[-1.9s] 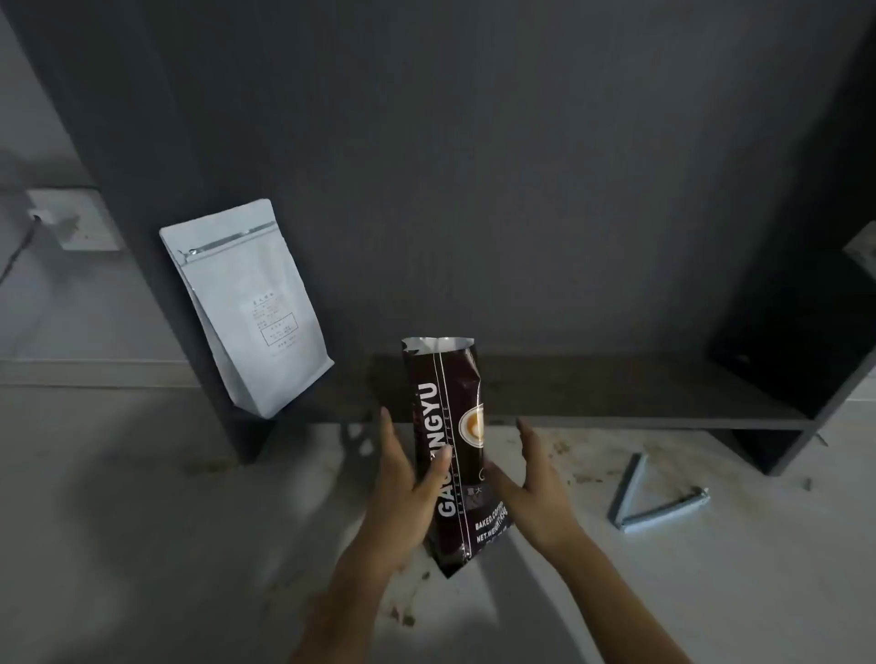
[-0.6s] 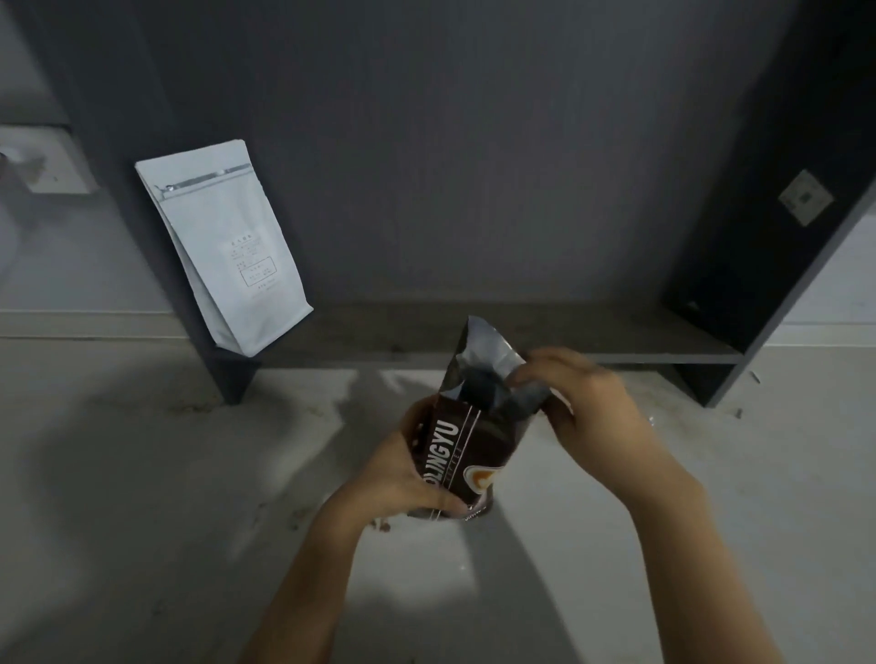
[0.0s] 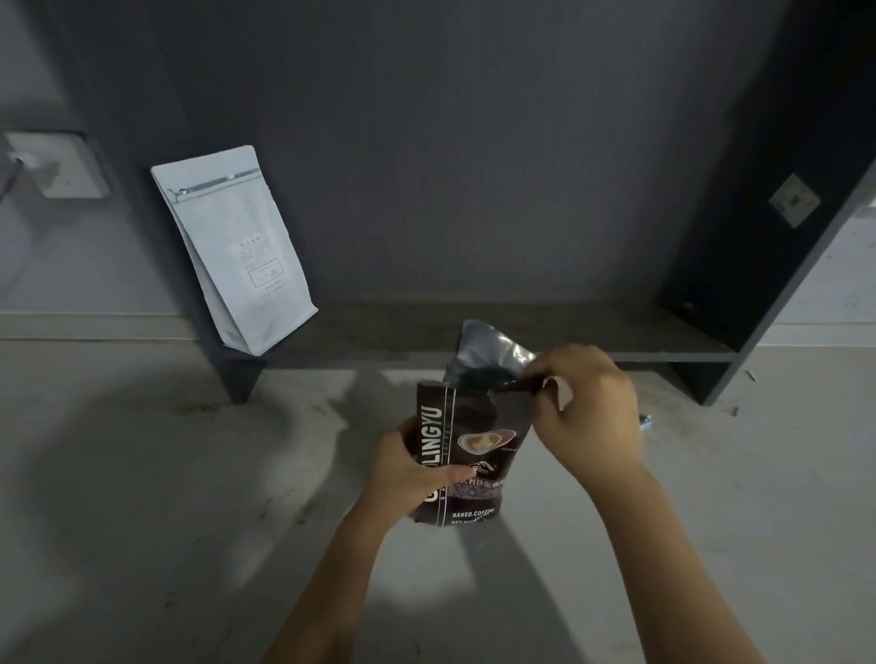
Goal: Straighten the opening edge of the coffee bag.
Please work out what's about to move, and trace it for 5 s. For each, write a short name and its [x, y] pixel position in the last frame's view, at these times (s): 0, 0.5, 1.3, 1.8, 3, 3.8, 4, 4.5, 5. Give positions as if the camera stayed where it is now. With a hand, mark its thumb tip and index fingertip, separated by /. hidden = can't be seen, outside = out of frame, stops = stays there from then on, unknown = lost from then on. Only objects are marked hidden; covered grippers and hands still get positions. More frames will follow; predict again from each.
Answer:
dark brown coffee bag: [469, 433] [471, 436] [460, 438] [460, 445] [461, 451] [467, 456] [478, 461] [486, 456] [467, 451]
left hand: [471, 478]/[451, 437] [467, 487]/[452, 438] [472, 455]/[455, 421] [474, 452]/[456, 425] [403, 429]/[417, 396] [440, 433]/[441, 410] [491, 467]/[468, 425] [491, 461]/[470, 428] [485, 466]/[461, 428]
right hand: [555, 392]/[527, 376] [496, 368]/[529, 375] [460, 460]/[470, 416] [466, 450]/[467, 432] [469, 444]/[474, 414] [421, 375]/[427, 355] [439, 370]/[444, 356] [461, 350]/[470, 356] [435, 360]/[448, 367]

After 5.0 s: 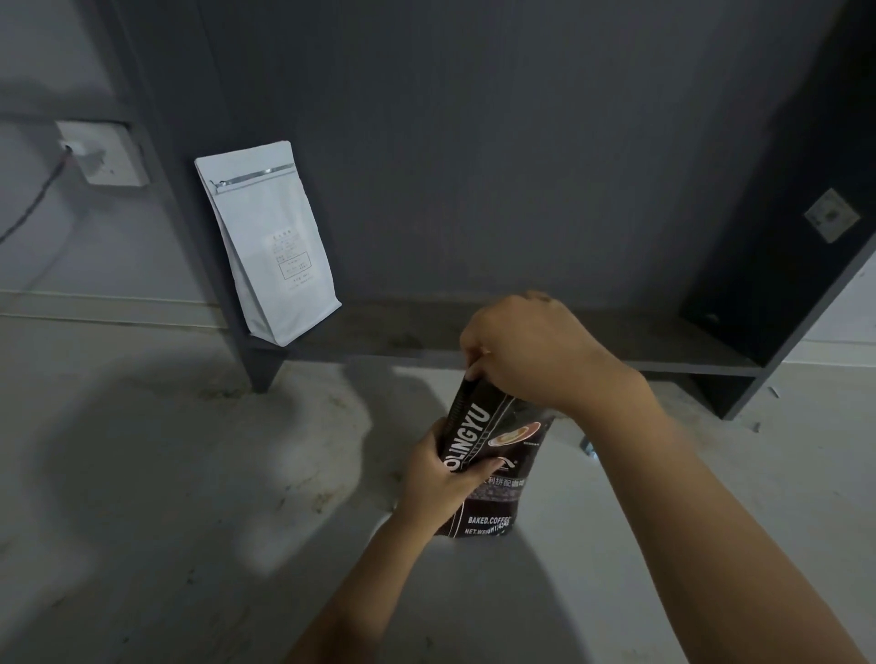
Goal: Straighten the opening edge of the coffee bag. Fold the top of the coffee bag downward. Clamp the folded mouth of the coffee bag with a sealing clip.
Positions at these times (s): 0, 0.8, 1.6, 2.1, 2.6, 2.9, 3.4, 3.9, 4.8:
dark brown coffee bag: [490, 449] [484, 462] [484, 494] [481, 494] [481, 495] [481, 489] [482, 482] [480, 476] [480, 489]
light blue sealing clip: [589, 448] [589, 448] [589, 448] [589, 448] [589, 448] [589, 448] [589, 448] [614, 434] [527, 379]
left hand: [504, 466]/[482, 428] [481, 413]/[479, 404] [476, 409]/[480, 423] [464, 442]/[481, 427] [476, 425]/[483, 419] [462, 423]/[477, 423] [486, 445]/[474, 419] [475, 437]/[463, 418] [468, 434]/[460, 425]
right hand: [462, 358]/[476, 365] [497, 424]/[497, 413] [530, 405]/[517, 433] [513, 447]/[520, 452] [488, 429]/[495, 435] [512, 436]/[521, 417] [563, 407]/[546, 427] [571, 445]/[604, 446] [571, 421]/[569, 419]

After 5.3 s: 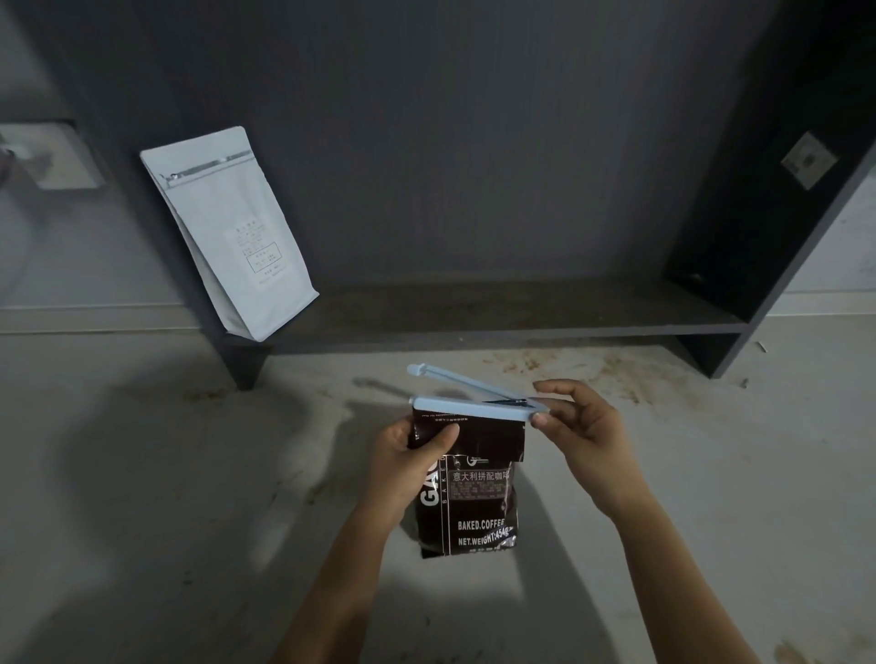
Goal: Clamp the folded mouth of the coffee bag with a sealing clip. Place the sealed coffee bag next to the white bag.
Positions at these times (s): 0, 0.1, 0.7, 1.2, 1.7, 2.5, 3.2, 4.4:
dark brown coffee bag: [468, 479] [469, 478] [468, 478] [468, 481] [468, 482] [468, 484] [462, 470] [342, 289]
light blue sealing clip: [474, 400] [473, 399] [458, 416] [460, 418] [454, 418] [452, 420] [463, 418] [317, 238]
left hand: [458, 429]/[456, 424] [458, 429]/[458, 426] [458, 426]/[457, 407] [450, 428]/[443, 398] [428, 421]/[433, 412] [425, 418]/[430, 415] [443, 422]/[453, 429] [352, 330]/[317, 302]
right hand: [532, 415]/[533, 389] [529, 415]/[531, 389] [509, 414]/[506, 404] [496, 419]/[497, 413] [463, 421]/[467, 395] [462, 419]/[466, 403] [498, 433]/[495, 431] [370, 327]/[388, 273]

